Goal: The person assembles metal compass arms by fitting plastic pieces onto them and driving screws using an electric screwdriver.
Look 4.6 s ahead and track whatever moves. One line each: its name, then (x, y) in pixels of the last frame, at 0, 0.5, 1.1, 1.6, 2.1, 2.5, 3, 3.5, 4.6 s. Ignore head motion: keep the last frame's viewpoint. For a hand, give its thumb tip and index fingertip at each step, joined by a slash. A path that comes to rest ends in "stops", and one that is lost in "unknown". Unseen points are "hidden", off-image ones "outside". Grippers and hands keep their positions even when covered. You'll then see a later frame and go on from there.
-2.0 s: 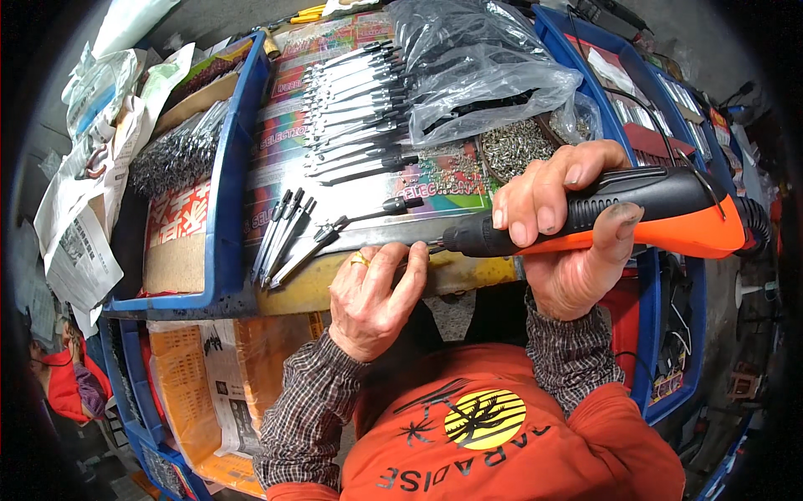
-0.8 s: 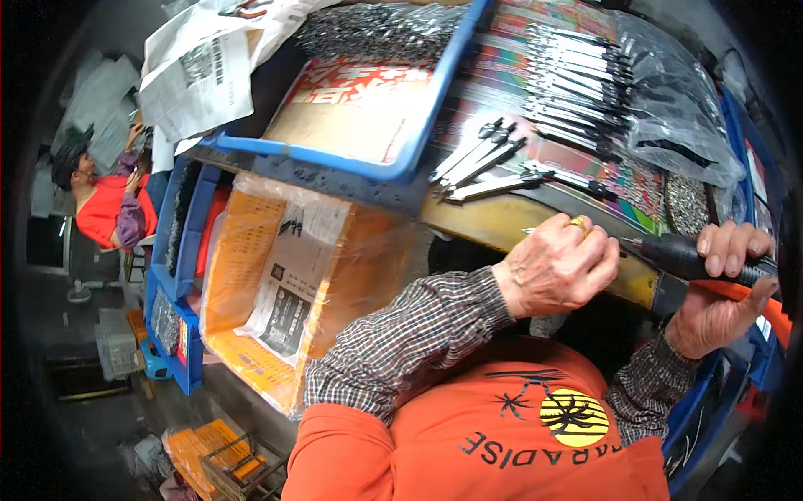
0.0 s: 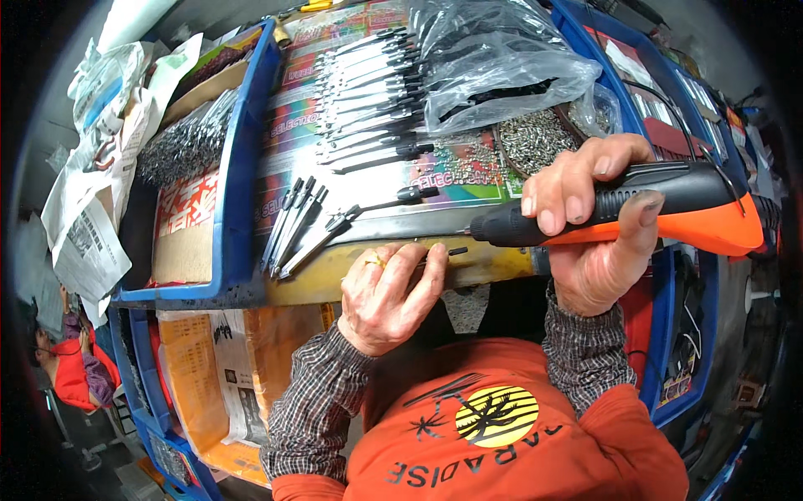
black and orange electric screwdriver: (631, 209) (640, 205) (645, 211) (649, 216) (645, 217) (642, 217) (640, 216) (639, 215) (640, 255)
metal compass with black plastic head: (408, 261) (406, 256) (406, 256) (405, 257) (405, 257) (405, 257) (405, 257) (406, 258) (402, 293)
left hand: (421, 270)/(442, 246) (417, 267)/(437, 241) (417, 265)/(435, 241) (421, 258)/(433, 247) (416, 265)/(436, 241) (416, 268)/(440, 240) (416, 268)/(443, 240) (419, 256)/(432, 241) (411, 290)/(410, 274)
right hand: (671, 208)/(605, 162) (654, 205)/(597, 163) unknown

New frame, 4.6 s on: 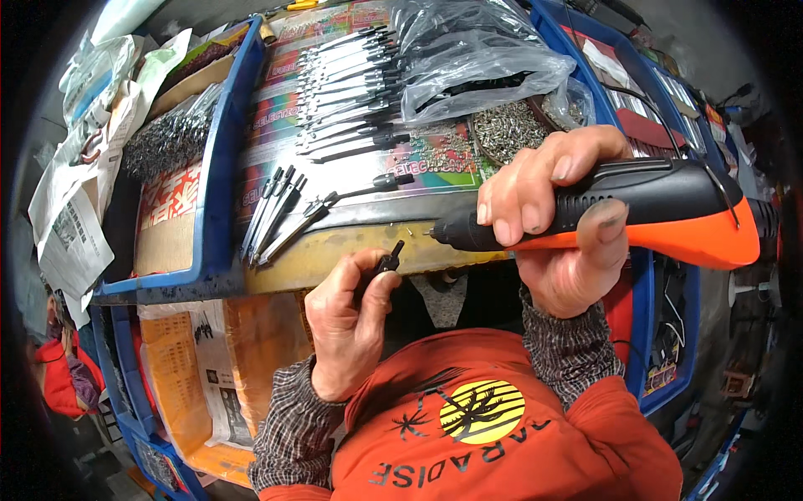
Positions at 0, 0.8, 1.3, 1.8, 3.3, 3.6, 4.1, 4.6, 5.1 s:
black and orange electric screwdriver: (609, 213) (542, 257) (536, 248) (542, 215) (542, 258) (546, 257) (544, 271) (538, 272) (531, 253)
metal compass with black plastic head: (379, 278) (393, 310) (398, 307) (397, 306) (400, 317) (401, 318) (399, 317) (401, 315) (404, 313)
left hand: (388, 275)/(387, 260) (396, 291)/(401, 285) (403, 298)/(404, 287) (401, 297)/(404, 283) (403, 296)/(408, 287) (404, 296)/(410, 288) (404, 296)/(408, 286) (404, 295)/(410, 284) (406, 295)/(413, 281)
right hand: (633, 222)/(567, 162) (537, 289)/(500, 202) (526, 282)/(489, 198) (522, 222)/(494, 165) (608, 308)/(544, 209) (631, 306)/(543, 220) (619, 335)/(539, 248) (610, 338)/(533, 252) (612, 287)/(524, 225)

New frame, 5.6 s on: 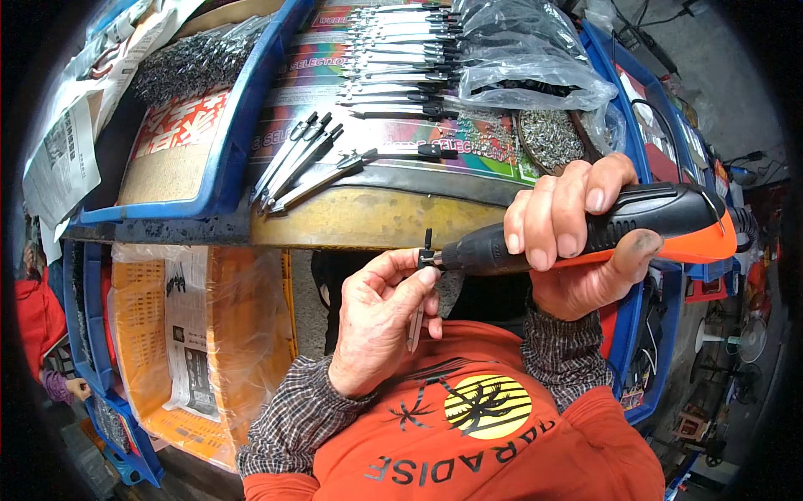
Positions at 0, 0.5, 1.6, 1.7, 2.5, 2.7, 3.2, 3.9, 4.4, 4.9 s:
black and orange electric screwdriver: (600, 232) (595, 226) (600, 227) (602, 227) (613, 229) (616, 239) (610, 246) (596, 240) (589, 220) (572, 213)
metal compass with black plastic head: (420, 291) (418, 290) (414, 288) (414, 288) (414, 285) (408, 286) (408, 286) (416, 273) (422, 270) (424, 269)
left hand: (431, 271)/(435, 259) (428, 271)/(431, 261) (422, 270)/(424, 260) (422, 270)/(424, 260) (419, 278)/(423, 264) (414, 280)/(417, 263) (418, 266)/(422, 257) (422, 260)/(422, 262) stops
right hand: (671, 247)/(603, 198) (665, 238)/(596, 189) (675, 233)/(607, 189) (676, 233)/(608, 188) (668, 248)/(610, 187) (656, 273)/(595, 197) (632, 291)/(583, 208) (622, 284)/(566, 199) (453, 271)/(493, 201) (488, 265)/(498, 179)

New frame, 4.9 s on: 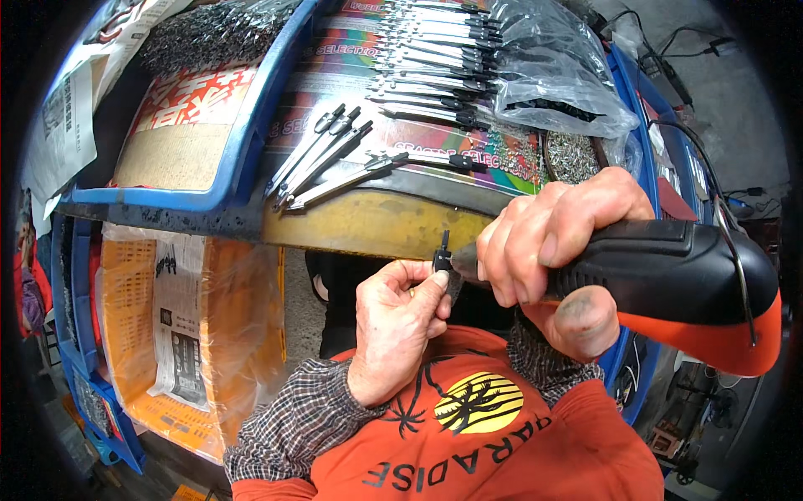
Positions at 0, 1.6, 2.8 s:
black and orange electric screwdriver: (630, 278) (618, 292) (616, 281)
right hand: (561, 320)/(560, 225) (615, 381)/(577, 242) (570, 375)/(546, 252)

